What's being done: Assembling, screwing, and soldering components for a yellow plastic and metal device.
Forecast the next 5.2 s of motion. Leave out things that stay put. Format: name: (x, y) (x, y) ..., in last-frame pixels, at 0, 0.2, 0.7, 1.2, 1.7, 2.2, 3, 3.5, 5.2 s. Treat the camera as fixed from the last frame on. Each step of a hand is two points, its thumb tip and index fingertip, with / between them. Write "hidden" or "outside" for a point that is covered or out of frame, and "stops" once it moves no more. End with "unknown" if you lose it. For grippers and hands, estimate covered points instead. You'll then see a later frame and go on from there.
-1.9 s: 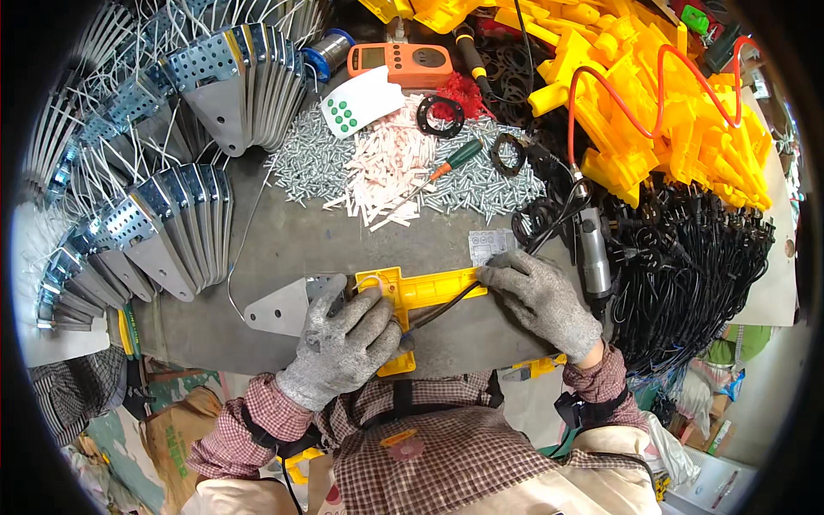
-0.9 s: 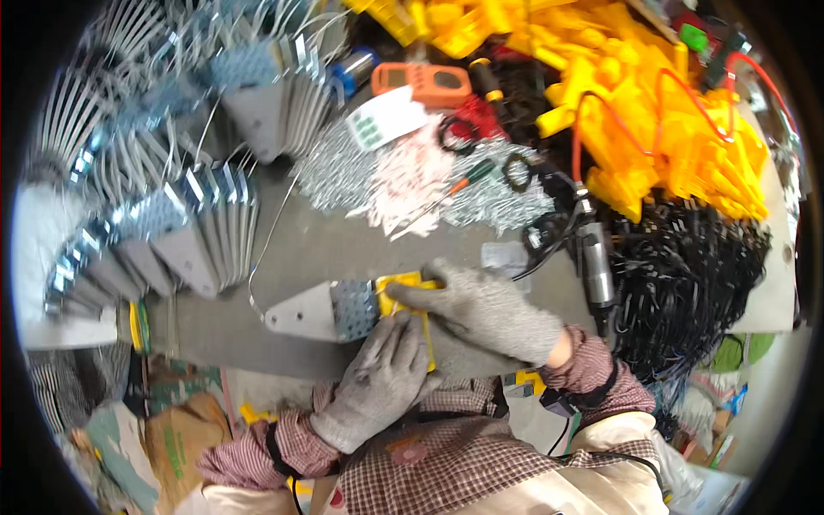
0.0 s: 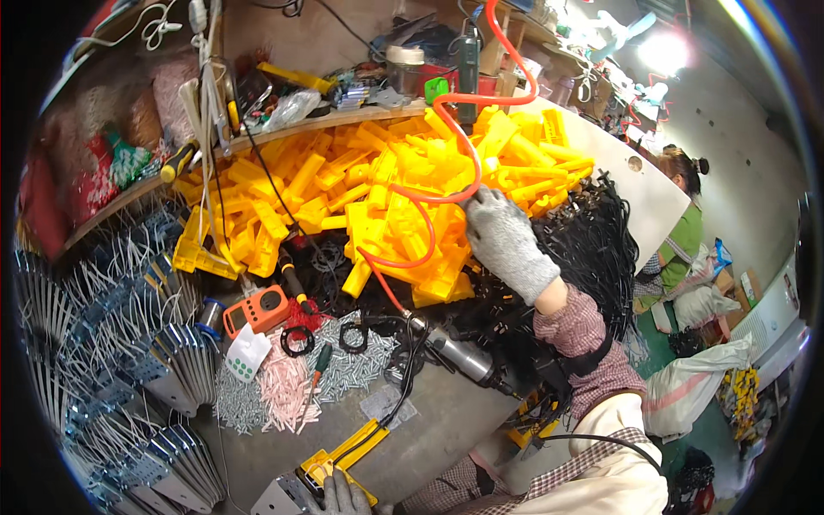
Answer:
yellow welding device with metal plate and cord: (319, 469) (317, 469) (335, 463) (335, 461) (327, 472) (318, 460) (322, 466) (320, 467) (302, 479)
yellow plastic housing cover: hidden hidden (536, 121) (431, 396) (349, 465) (339, 450) (343, 460) (340, 461) (321, 476)
left hand: (387, 505)/(350, 480) (385, 505)/(347, 479) (399, 504)/(364, 480) (396, 502)/(359, 479) (395, 514)/(374, 487) (383, 507)/(345, 467) (241, 415)/(233, 405) (323, 497)/(323, 477) (246, 428)/(238, 418)
right hand: (476, 223)/(467, 203) (491, 183)/(482, 169) (560, 120)/(562, 121) (381, 402)/(372, 387) (358, 464)/(334, 440) (343, 418)/(349, 408) (240, 396)/(232, 387) (377, 491)/(364, 487) (327, 417)/(317, 412)

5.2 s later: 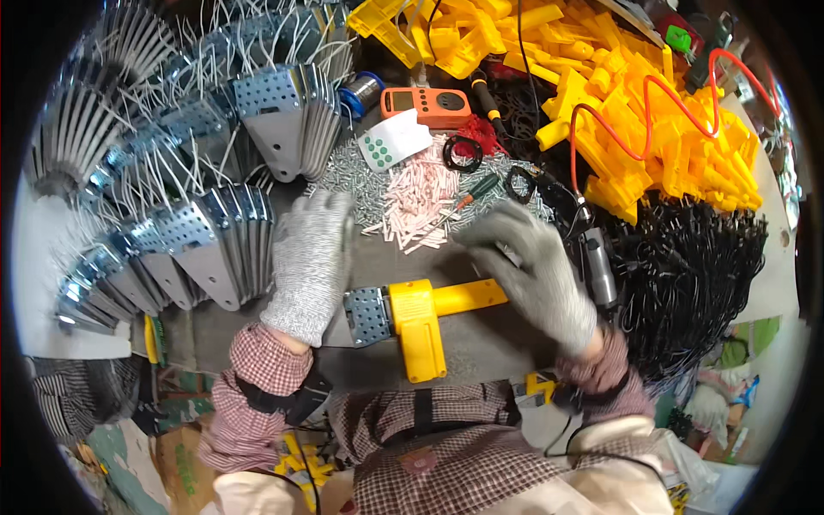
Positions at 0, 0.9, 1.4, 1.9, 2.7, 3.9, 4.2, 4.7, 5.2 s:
yellow welding device with metal plate and cord: (393, 310) (415, 316) (399, 305) (398, 311) (413, 307) (404, 306) (415, 295) (421, 287) (398, 297)
yellow plastic housing cover: (420, 317) (428, 331) (422, 305) (419, 316) (437, 318) (443, 318) (452, 322) (465, 316) (448, 317)
silver pneumatic screwdriver: (599, 268) (599, 268) (599, 268) (599, 268) (601, 257) (603, 250) (576, 345) (486, 452) (504, 440)
left hand: (347, 220)/(343, 205) (472, 319)/(488, 278) (503, 346)/(514, 328) (395, 282)/(418, 272) (471, 319)/(484, 271) (486, 314)/(486, 274) (490, 310)/(482, 279) (493, 295)/(481, 282) (479, 293)/(466, 249)
right hand: (475, 250)/(468, 238) (496, 323)/(492, 307) (534, 276)/(521, 268) (484, 308)/(482, 283) (597, 280)/(621, 236) (628, 288)/(601, 223) (617, 415)/(593, 357) (508, 512)/(469, 461) (518, 496)/(473, 417)

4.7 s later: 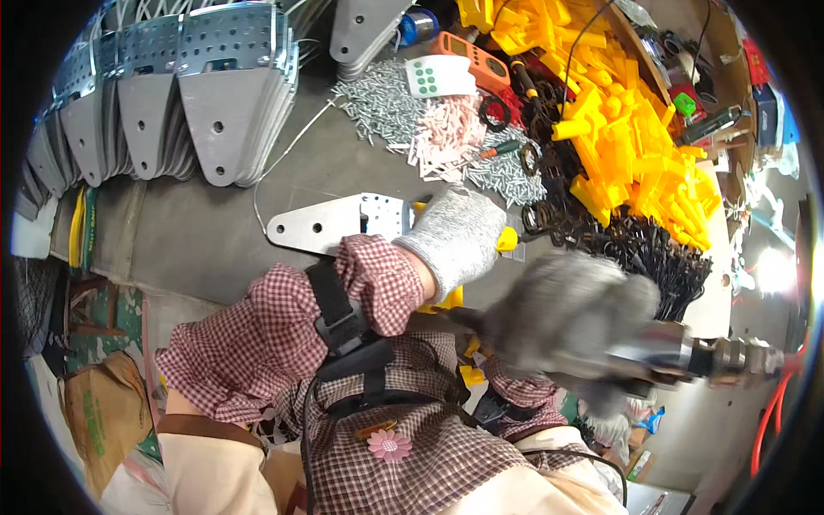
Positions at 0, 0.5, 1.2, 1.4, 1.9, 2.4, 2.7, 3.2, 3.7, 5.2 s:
yellow welding device with metal plate and cord: (406, 227) (383, 231) (417, 270) (408, 252) (364, 264) (354, 270) (362, 255) (377, 281) (399, 270) (397, 284)
yellow plastic housing cover: (451, 264) (436, 261) (434, 287) (423, 272) (388, 279) (388, 283) (378, 261) (367, 263) (378, 272) (373, 287)
silver pneumatic screwdriver: (618, 341) (667, 300) (585, 135) (588, 120) (603, 246) (590, 249) (584, 251) (577, 253) stops
black ring gasket: hidden hidden hidden hidden hidden hidden (599, 196) (509, 231) (403, 272) (405, 284)
left hand: (491, 245)/(478, 232) (487, 237)/(479, 192) (439, 253)/(439, 208) (433, 241)/(432, 198) (392, 260)/(392, 215) (441, 290)/(445, 253) (482, 232)/(451, 214) (371, 281)/(400, 318) (453, 164)/(452, 151) (473, 216)/(480, 206)
right hand: (614, 418)/(609, 352) (649, 377)/(625, 295) (608, 183)/(589, 114) (591, 155)/(570, 96) (617, 231)/(598, 198) (540, 195)/(555, 187) (618, 182)/(643, 191) (449, 325)/(452, 282) (489, 174)/(495, 155) (488, 298)/(487, 277)

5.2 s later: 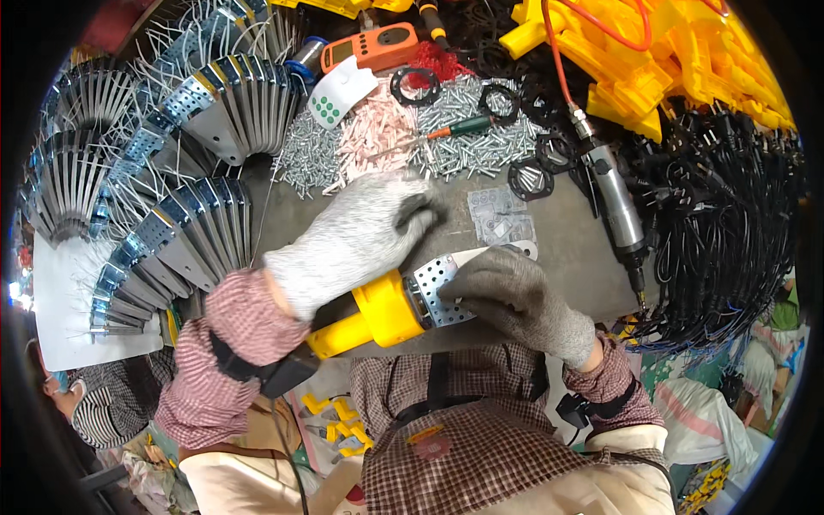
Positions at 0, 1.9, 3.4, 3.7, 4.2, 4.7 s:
yellow welding device with metal plate and cord: (406, 303) (404, 293) (396, 289) stops
yellow plastic housing cover: (380, 313) (380, 297) (373, 295) (373, 295) (375, 296) hidden
silver pneumatic screwdriver: (617, 202) (617, 202) (518, 223) (514, 223) (500, 227) (492, 200)
black ring gasket: (415, 300) (406, 303) (396, 294) (396, 295) (402, 301) hidden
left hand: (423, 223)/(434, 204) (432, 332)/(410, 276) (403, 310)/(382, 271) (406, 311)/(382, 268) (417, 314)/(388, 267) (385, 286)/(382, 263)
right hand: (465, 310)/(450, 290) (435, 331)/(422, 304) (532, 191)/(526, 170) (532, 190)/(525, 169) (524, 200)/(499, 178) (518, 165)/(505, 137)

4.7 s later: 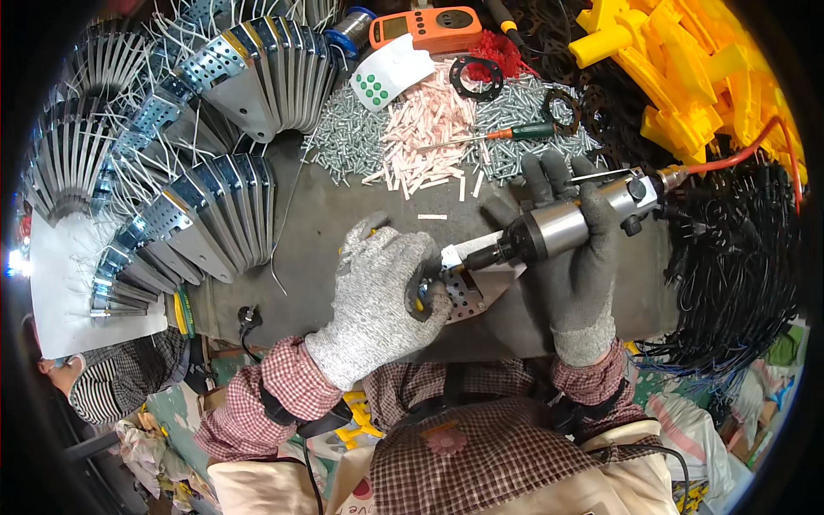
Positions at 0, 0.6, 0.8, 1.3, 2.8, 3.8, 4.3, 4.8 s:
yellow welding device with metal plate and cord: (431, 283) (438, 296) (436, 299) (408, 302) (419, 304) (414, 301) (396, 340) hidden
yellow plastic housing cover: hidden hidden hidden (381, 319) (404, 323) (401, 323) (370, 359) hidden
silver pneumatic screwdriver: (566, 223) (556, 210) (545, 214) (643, 254) (568, 238) (558, 249) (640, 231) (653, 216)
black ring gasket: hidden hidden hidden (416, 296) (432, 301) (429, 298) (418, 334) hidden
left hand: (429, 289)/(430, 265) (442, 301)/(442, 254) (468, 314)/(449, 243) (355, 361)/(353, 319) (371, 346)/(349, 311) (375, 347)/(349, 306) (333, 385)/(298, 344) (452, 356)/(452, 327)
right hand: (598, 192)/(581, 154) (593, 188)/(570, 171) (578, 192)/(554, 171) (699, 258)/(684, 170) (598, 233)/(586, 193) (593, 224)/(573, 213) (646, 212)/(624, 199) (359, 354)/(307, 352)

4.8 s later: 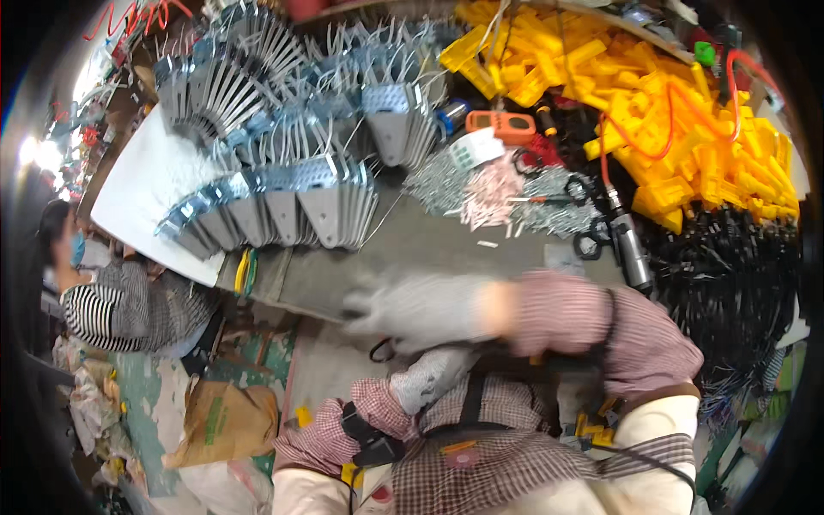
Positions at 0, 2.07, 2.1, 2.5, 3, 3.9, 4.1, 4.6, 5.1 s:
yellow welding device with metal plate and cord: hidden (453, 264) (453, 264) (453, 264) (453, 264) (470, 261) (438, 274) (309, 463) hidden
yellow plastic housing cover: hidden (458, 246) (458, 246) (458, 246) (458, 246) (474, 245) (443, 255) (305, 458) hidden
white sheet of green stickers: (476, 149) (472, 141) (469, 142) (459, 151) (438, 170) (427, 189) stops
left hand: (479, 366)/(483, 343) (471, 160)/(472, 150) (468, 159)/(470, 154) (455, 172)/(451, 154) (432, 175)/(426, 165) (511, 236)/(500, 199) (481, 227)/(464, 192) (332, 476)/(325, 463) (303, 165)/(305, 142)
right hand: (406, 343)/(362, 331) (486, 151)/(492, 136) (481, 155)/(486, 140) (468, 171)/(471, 154) (471, 170)/(474, 161) (529, 125)/(521, 121) (489, 88)/(484, 76) (413, 407)/(381, 391) (456, 374)/(436, 340)

